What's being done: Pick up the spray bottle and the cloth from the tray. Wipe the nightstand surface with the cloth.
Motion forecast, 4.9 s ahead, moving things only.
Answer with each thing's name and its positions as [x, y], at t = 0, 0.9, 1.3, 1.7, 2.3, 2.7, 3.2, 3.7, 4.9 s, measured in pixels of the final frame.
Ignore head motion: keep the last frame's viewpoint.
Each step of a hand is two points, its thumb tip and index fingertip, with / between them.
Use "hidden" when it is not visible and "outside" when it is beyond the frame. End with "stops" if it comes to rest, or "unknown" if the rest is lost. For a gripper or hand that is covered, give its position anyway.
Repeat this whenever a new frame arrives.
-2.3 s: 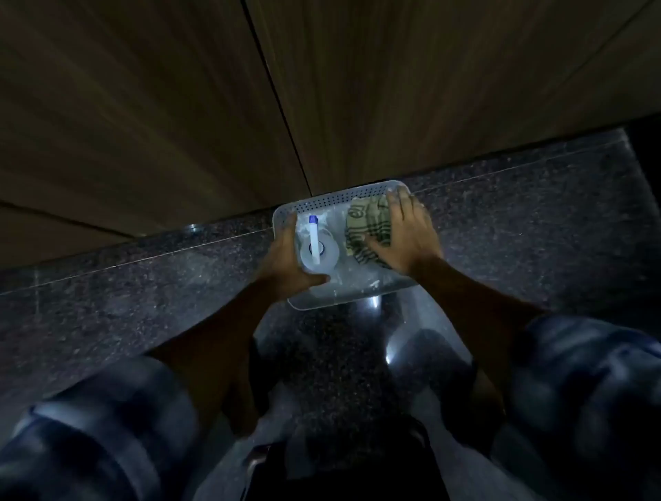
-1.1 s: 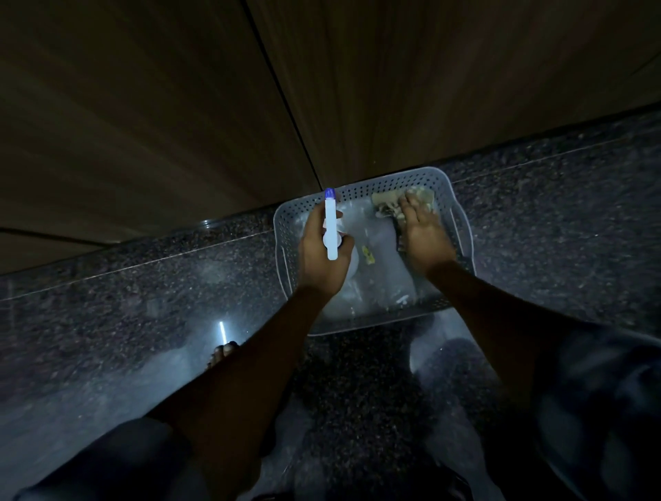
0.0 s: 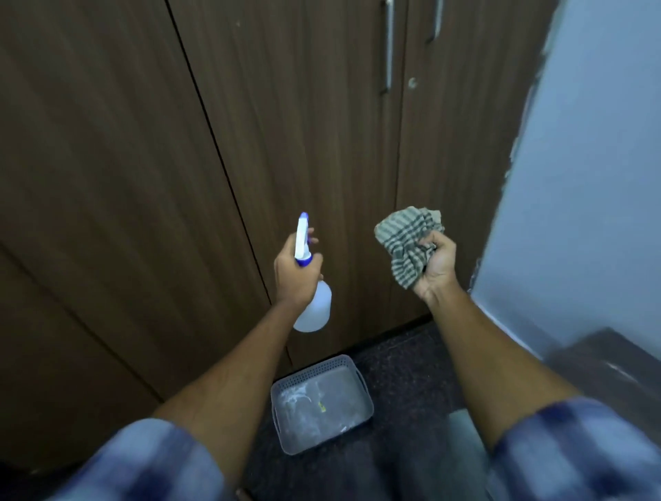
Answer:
white spray bottle with blue nozzle: [310, 285] [545, 321] [566, 397] [546, 413] [544, 385] [534, 377] [534, 365] [533, 361] [492, 402]
checked beige-green cloth: [407, 242] outside outside outside outside outside outside [606, 342] [559, 375]
left hand: [315, 258]/[313, 227] [588, 295]/[589, 273] [613, 374]/[627, 365] [596, 399]/[601, 394] [586, 371]/[582, 376] [579, 368]/[574, 369] [576, 353]/[572, 353] [577, 350]/[574, 348] [530, 380]/[529, 381]
right hand: [421, 243]/[410, 223] outside outside outside outside [641, 382]/[650, 379] [649, 402]/outside [598, 353]/[594, 336] [569, 401]/[562, 369]

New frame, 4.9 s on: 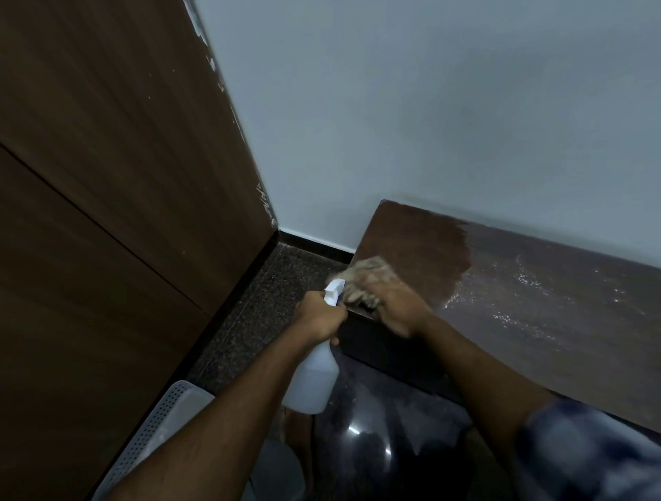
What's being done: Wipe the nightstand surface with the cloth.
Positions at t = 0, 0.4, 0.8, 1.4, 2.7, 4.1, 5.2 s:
white spray bottle with blue nozzle: [316, 364] [313, 366] [311, 362] [318, 366] [419, 354] [414, 273] [346, 251]
checked beige-green cloth: [364, 280] [402, 253] [403, 234] [370, 288] [540, 334] [471, 234] [399, 211]
left hand: [339, 312]/[339, 313] [334, 318]/[336, 313] [333, 312]/[336, 311] [345, 320]/[345, 322] [453, 317]/[455, 313] [448, 243]/[445, 245] [372, 224]/[374, 226]
right hand: [380, 301]/[364, 272] [404, 272]/[401, 248] [401, 252]/[399, 237] [385, 309]/[368, 279] [519, 370]/[528, 343] [479, 256]/[481, 231] [393, 226]/[399, 207]

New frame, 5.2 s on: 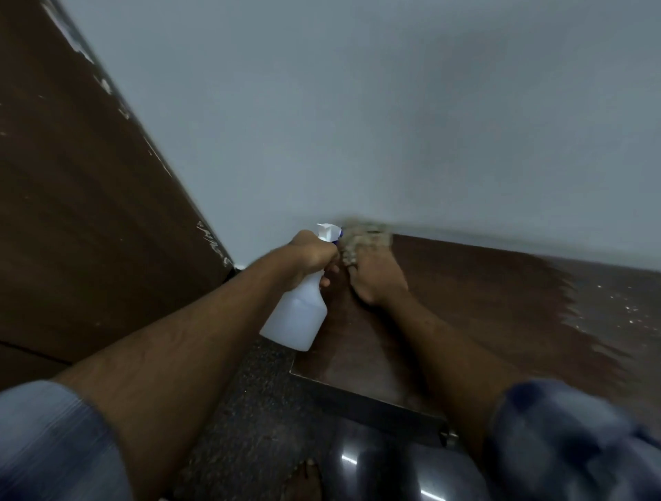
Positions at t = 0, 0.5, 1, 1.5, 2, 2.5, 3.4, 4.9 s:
white spray bottle with blue nozzle: [301, 302] [294, 338] [261, 442] [384, 400] [517, 344] [516, 335] [499, 320] [592, 409]
checked beige-green cloth: [362, 240] [375, 273] [376, 309] [450, 365] [579, 395] outside [607, 274] outside
left hand: [329, 264]/[333, 266] [323, 297]/[327, 298] [299, 375]/[305, 372] [427, 343]/[427, 339] [552, 307]/[562, 311] [563, 299]/[558, 300] [541, 287]/[539, 289] outside
right hand: [357, 260]/[362, 235] [370, 297]/[371, 268] [382, 345]/[376, 304] [482, 404]/[451, 352] [562, 432]/[577, 375] [625, 307]/[659, 291] [573, 281]/[585, 258] [646, 387]/[654, 347]

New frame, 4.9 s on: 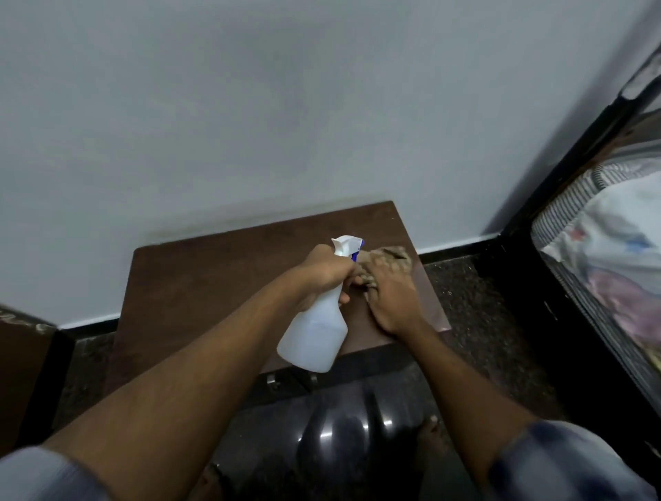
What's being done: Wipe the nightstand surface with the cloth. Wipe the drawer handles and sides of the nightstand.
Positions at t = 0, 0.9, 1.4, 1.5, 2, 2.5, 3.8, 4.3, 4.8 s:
white spray bottle with blue nozzle: [319, 319] [335, 391] [334, 444] [333, 448] [266, 464] outside [126, 400] [231, 383] [314, 467]
checked beige-green cloth: [382, 264] [396, 301] [428, 301] [397, 317] [359, 307] [184, 377] [166, 266] [337, 277] [387, 309]
left hand: [349, 279]/[355, 277] [363, 344]/[371, 327] [360, 384]/[366, 375] [358, 393]/[358, 375] [264, 387]/[263, 384] [189, 449]/[191, 429] [137, 344]/[150, 329] [247, 328]/[259, 316] [328, 405]/[325, 382]
right hand: [371, 285]/[373, 257] [380, 330]/[382, 292] [426, 327]/[444, 301] [377, 343]/[385, 310] [338, 343]/[357, 310] [196, 408]/[188, 369] [162, 288]/[163, 260] [330, 298]/[335, 270] [388, 337]/[376, 301]

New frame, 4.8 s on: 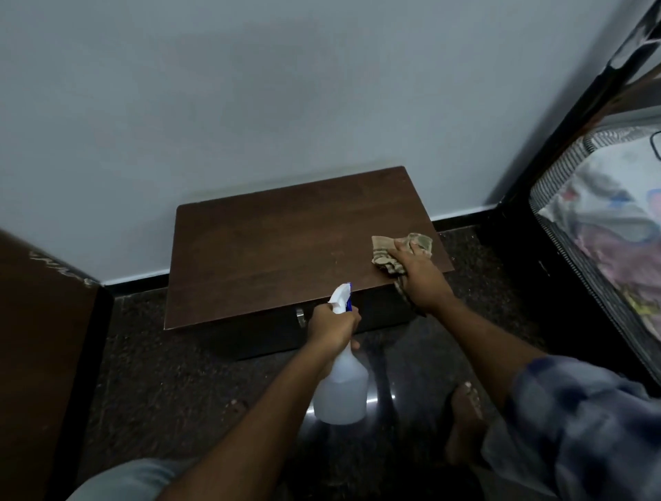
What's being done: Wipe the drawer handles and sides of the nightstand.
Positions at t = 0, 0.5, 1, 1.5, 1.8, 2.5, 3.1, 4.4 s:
white spray bottle with blue nozzle: [342, 369] [332, 409] [314, 401] [303, 401] [306, 401] [293, 400] [284, 413] [308, 405]
checked beige-green cloth: [400, 254] [384, 327] [341, 311] [330, 305] [333, 304] [301, 333] [291, 319] [337, 321]
left hand: [353, 322]/[349, 308] [338, 355]/[336, 348] [324, 352]/[325, 343] [308, 355]/[311, 345] [316, 352]/[315, 344] [293, 354]/[284, 332] [282, 370]/[285, 365] [314, 356]/[317, 340]
right hand: [400, 277]/[390, 248] [388, 330]/[389, 312] [353, 307]/[340, 302] [338, 302]/[325, 295] [346, 297]/[331, 288] [315, 312]/[297, 313] [309, 317]/[300, 312] [351, 308]/[336, 302]

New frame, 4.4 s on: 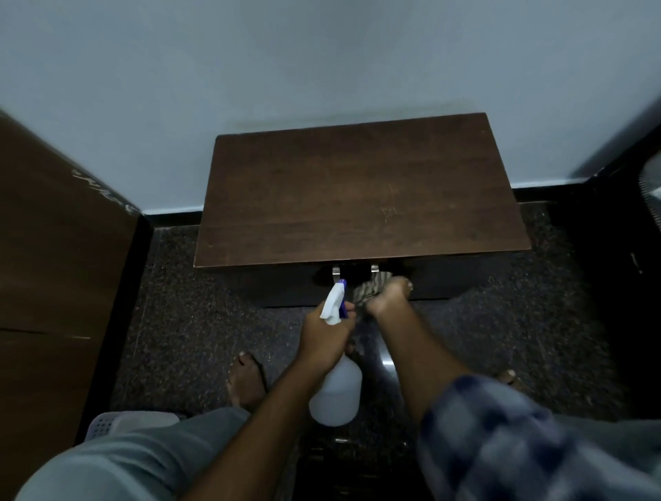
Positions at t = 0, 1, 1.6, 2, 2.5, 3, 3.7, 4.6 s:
white spray bottle with blue nozzle: [336, 372] [354, 358] [391, 334] [390, 338] [392, 364] [388, 354] [402, 360] [397, 344]
checked beige-green cloth: [376, 287] [419, 279] [468, 277] [472, 270] [470, 332] [435, 281] [495, 254] [470, 282]
left hand: [348, 322]/[353, 305] [376, 323]/[388, 309] [432, 305]/[431, 303] [422, 307]/[433, 296] [409, 337]/[423, 325] [399, 323]/[400, 294] [413, 331]/[420, 325] [412, 320]/[425, 298]
right hand: [394, 276]/[377, 266] [445, 269]/[425, 250] [475, 269]/[462, 260] [500, 254]/[469, 241] [494, 320]/[473, 307] [465, 265]/[442, 253] [528, 244]/[502, 236] [503, 277]/[463, 262]

